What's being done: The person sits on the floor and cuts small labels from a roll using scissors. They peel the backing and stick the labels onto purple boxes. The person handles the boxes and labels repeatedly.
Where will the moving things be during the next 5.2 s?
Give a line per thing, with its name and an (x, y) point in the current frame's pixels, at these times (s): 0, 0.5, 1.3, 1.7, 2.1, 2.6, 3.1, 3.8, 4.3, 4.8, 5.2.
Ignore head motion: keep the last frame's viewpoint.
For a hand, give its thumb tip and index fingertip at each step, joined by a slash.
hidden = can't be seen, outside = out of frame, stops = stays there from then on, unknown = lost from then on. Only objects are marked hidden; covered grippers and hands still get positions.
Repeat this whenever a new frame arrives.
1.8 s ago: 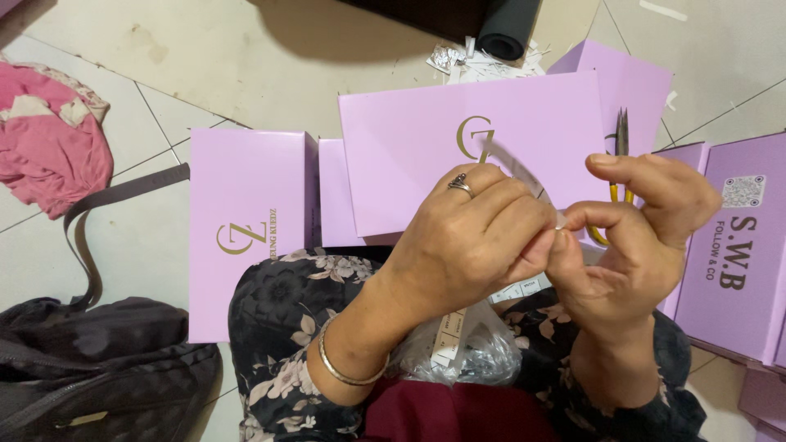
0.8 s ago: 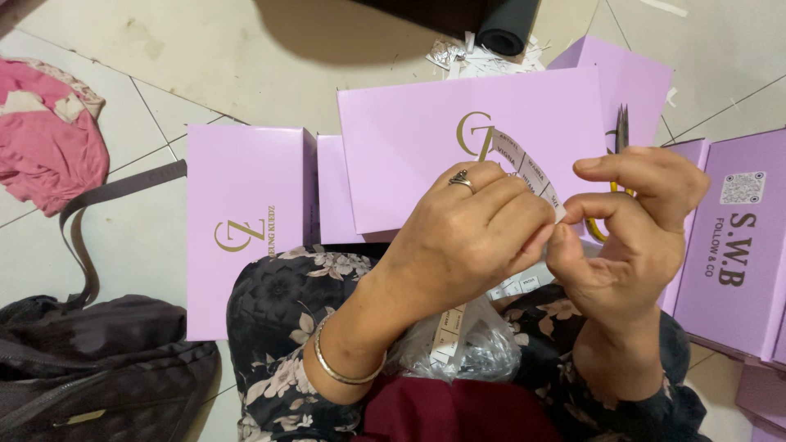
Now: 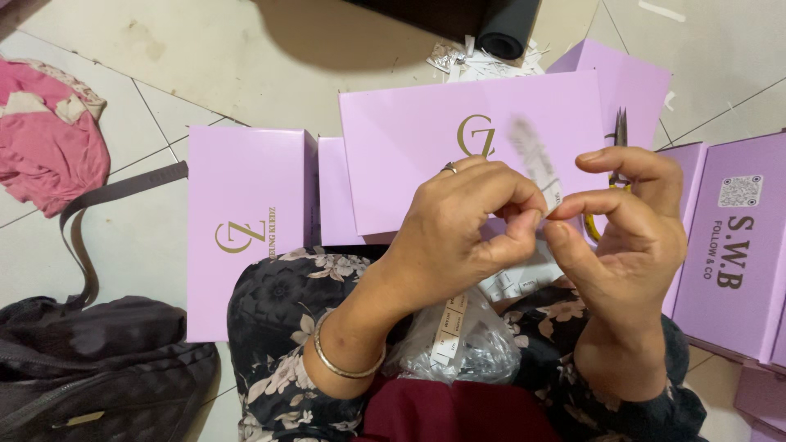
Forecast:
white printed size label: (538, 166) (517, 178) (529, 165) (510, 171) (505, 181) (519, 182) (547, 214) (563, 204) (560, 206) (550, 207) (547, 214)
left hand: (534, 223)/(528, 214) (545, 223)/(529, 217) (532, 219)/(521, 213) (528, 227)/(514, 216) (514, 233)/(505, 225) (511, 242)/(508, 230) (526, 209)/(513, 205) (526, 221)/(533, 221) (535, 208)/(526, 206) (522, 212)/(518, 206) (524, 218)/(533, 215)
right hand: (542, 226)/(560, 212) (550, 217)/(565, 217) (536, 220)/(551, 215) (533, 223)/(545, 222) (516, 239)/(527, 229) (541, 241)/(536, 194) (537, 216)/(546, 210) (559, 208)/(556, 206) (551, 209)/(558, 209) (542, 213)/(549, 208) (546, 216)/(550, 204)

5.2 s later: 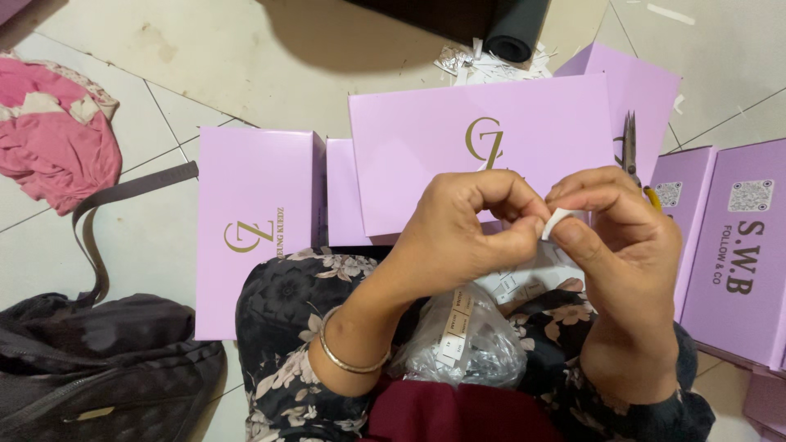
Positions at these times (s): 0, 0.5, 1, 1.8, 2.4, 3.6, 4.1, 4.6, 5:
white printed size label: (558, 220) (540, 178) (557, 181) (561, 187) (564, 182) (546, 169) (542, 173) (555, 181) (544, 172)
left hand: (535, 224)/(544, 221) (564, 233)/(552, 230) (569, 251)/(549, 248) (565, 250)/(553, 248) (559, 232)/(553, 223) (563, 226)/(560, 219) (555, 233)/(547, 219) (564, 239)/(553, 233) (562, 232)/(561, 222)
right hand: (557, 222)/(560, 210) (569, 232)/(588, 226) (579, 240)/(598, 245) (574, 247)/(584, 249) (579, 232)/(588, 229) (572, 225)/(586, 222) (562, 240)/(573, 234) (572, 235)/(582, 229) (574, 224)/(585, 218)

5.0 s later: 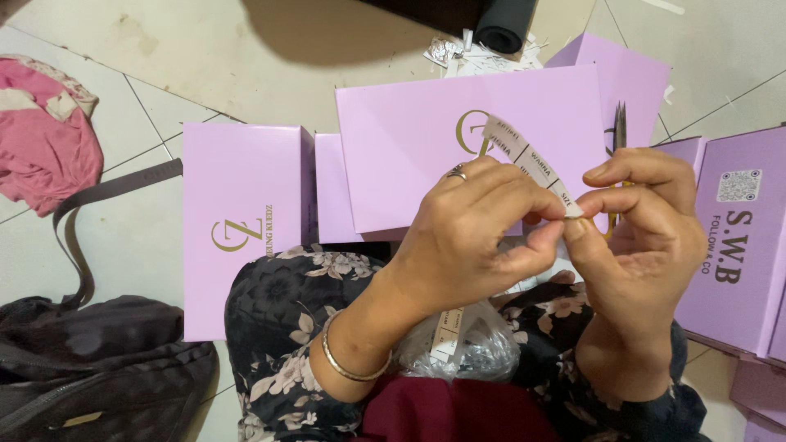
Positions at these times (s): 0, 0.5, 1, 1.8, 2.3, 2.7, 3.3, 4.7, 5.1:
white printed size label: (534, 163) (564, 187) (558, 170) (574, 191) (580, 233) (573, 236) (570, 181) (564, 170) (559, 166)
left hand: (553, 224)/(551, 214) (551, 228)/(538, 215) (550, 234)/(541, 226) (553, 240)/(544, 237) (534, 220)/(540, 217) (542, 246)/(542, 245) (546, 221)/(538, 215) (555, 216)/(542, 217) (556, 227)/(550, 221)
right hand: (565, 216)/(576, 210) (560, 225)/(571, 214) (558, 227)/(573, 221) (565, 234)/(575, 213) (582, 232)/(582, 232) (567, 245)/(574, 242) (572, 230)/(589, 220) (571, 225)/(583, 213) (564, 220)/(582, 222)

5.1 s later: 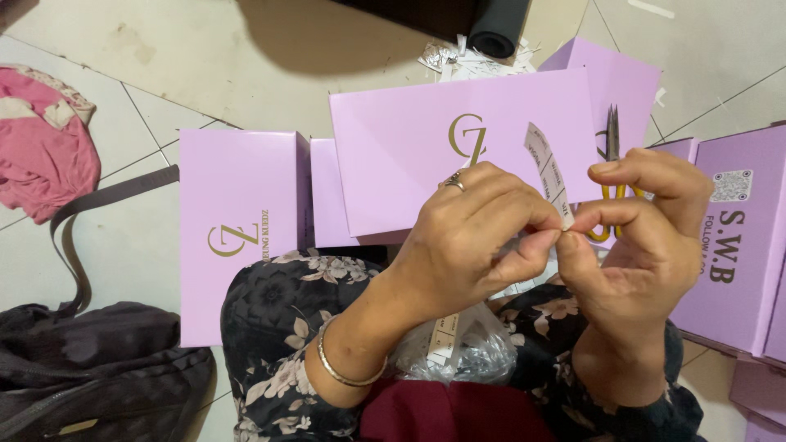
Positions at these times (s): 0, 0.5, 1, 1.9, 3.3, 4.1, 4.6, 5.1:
white printed size label: (550, 173) (556, 178) (555, 180) (556, 202) (507, 152) (514, 181) (532, 167) (514, 156)
left hand: (548, 233)/(542, 227) (551, 233)/(541, 227) (556, 235)/(535, 232) (548, 224)/(547, 233) (521, 205)/(517, 200) (508, 208)/(503, 196) (513, 194)/(511, 188) (525, 219)/(517, 211)
right hand: (556, 226)/(574, 228) (553, 229)/(568, 231) (555, 229)/(569, 231) (569, 231)/(564, 233) (528, 212)/(531, 197) (518, 205)/(522, 195) (543, 195)/(542, 190) (535, 215)/(542, 207)

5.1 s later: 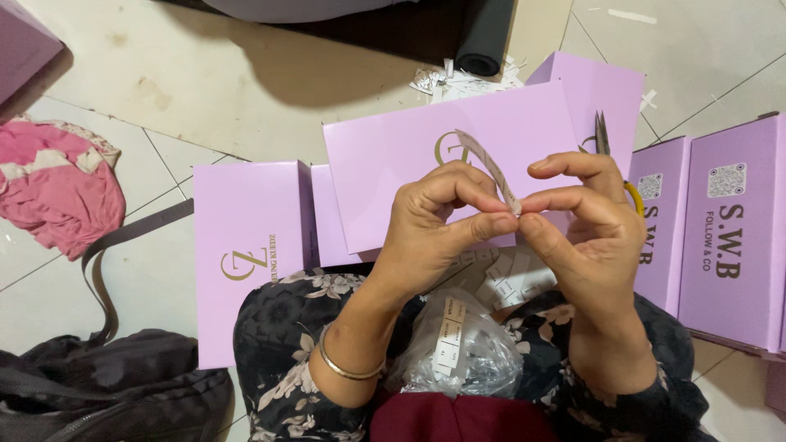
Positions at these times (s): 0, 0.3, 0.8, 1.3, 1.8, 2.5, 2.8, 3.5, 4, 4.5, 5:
white printed size label: (494, 167) (494, 165) (524, 180) (537, 186) (508, 171) (438, 141) (445, 127) (473, 131) (535, 108) (627, 73) hidden
translucent label backing strip: hidden hidden hidden (534, 209) (533, 181) hidden hidden hidden hidden hidden hidden
purple shoe box with gold logo: (453, 166) (453, 166) (453, 166) (453, 166) (453, 166) (453, 166) (453, 166) (453, 166) (447, 165) (471, 155) (514, 122)
left hand: (509, 224)/(500, 217) (512, 225)/(503, 216) (517, 231)/(512, 219) (514, 213)/(512, 207) (474, 181)/(477, 177) (429, 153)/(429, 152) (473, 163)/(462, 160) (496, 176)/(483, 166) (497, 205)/(457, 114) (403, 244)/(351, 117) (382, 138)/(266, 70)
right hand: (520, 220)/(526, 213) (518, 221)/(528, 215) (526, 218)/(537, 222) (542, 215)/(545, 221) (577, 184)/(578, 190) (681, 165)/(700, 144) (561, 172)/(548, 155) (520, 173)/(502, 166) (567, 154)/(561, 143) (583, 191)/(646, 120) (666, 150)/(670, 117)

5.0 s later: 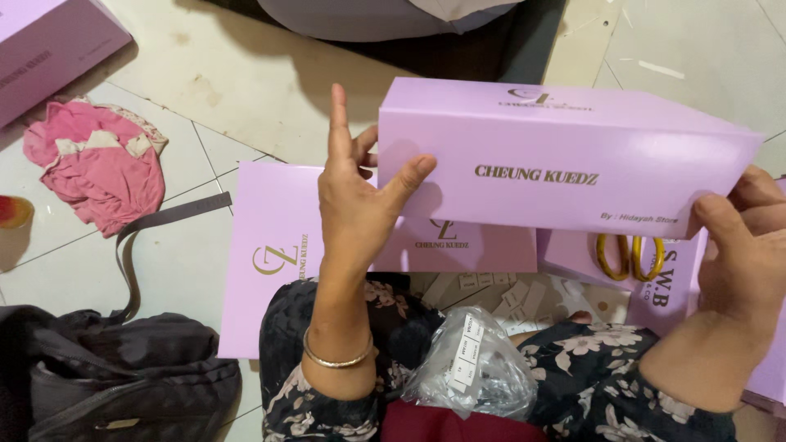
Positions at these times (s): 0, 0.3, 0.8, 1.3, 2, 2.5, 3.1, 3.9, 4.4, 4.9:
white printed size label: hidden hidden hidden outside (700, 118) (703, 129) (783, 139) outside outside outside
purple shoe box with gold logo: (559, 160) (559, 151) (548, 155) (507, 144) (480, 134) (482, 141) (562, 116) (529, 117) (613, 185) (518, 179)
left hand: (437, 161)/(335, 88) (427, 159)/(350, 85) (426, 147)/(345, 104) (432, 165)/(350, 104) (434, 188)/(377, 135) (393, 162)/(330, 139) (433, 211)/(369, 82) (504, 218)/(495, 157) (593, 314)/(631, 254) (550, 249)/(626, 251)
right hand: (701, 202)/(705, 172) (710, 196)/(730, 160) (667, 238)/(707, 160) (635, 191)/(771, 162) (575, 184)/(674, 149) (586, 182)/(670, 157) (635, 186)/(737, 148) (545, 225)/(704, 178) (718, 203)/outside (632, 266)/(768, 153)

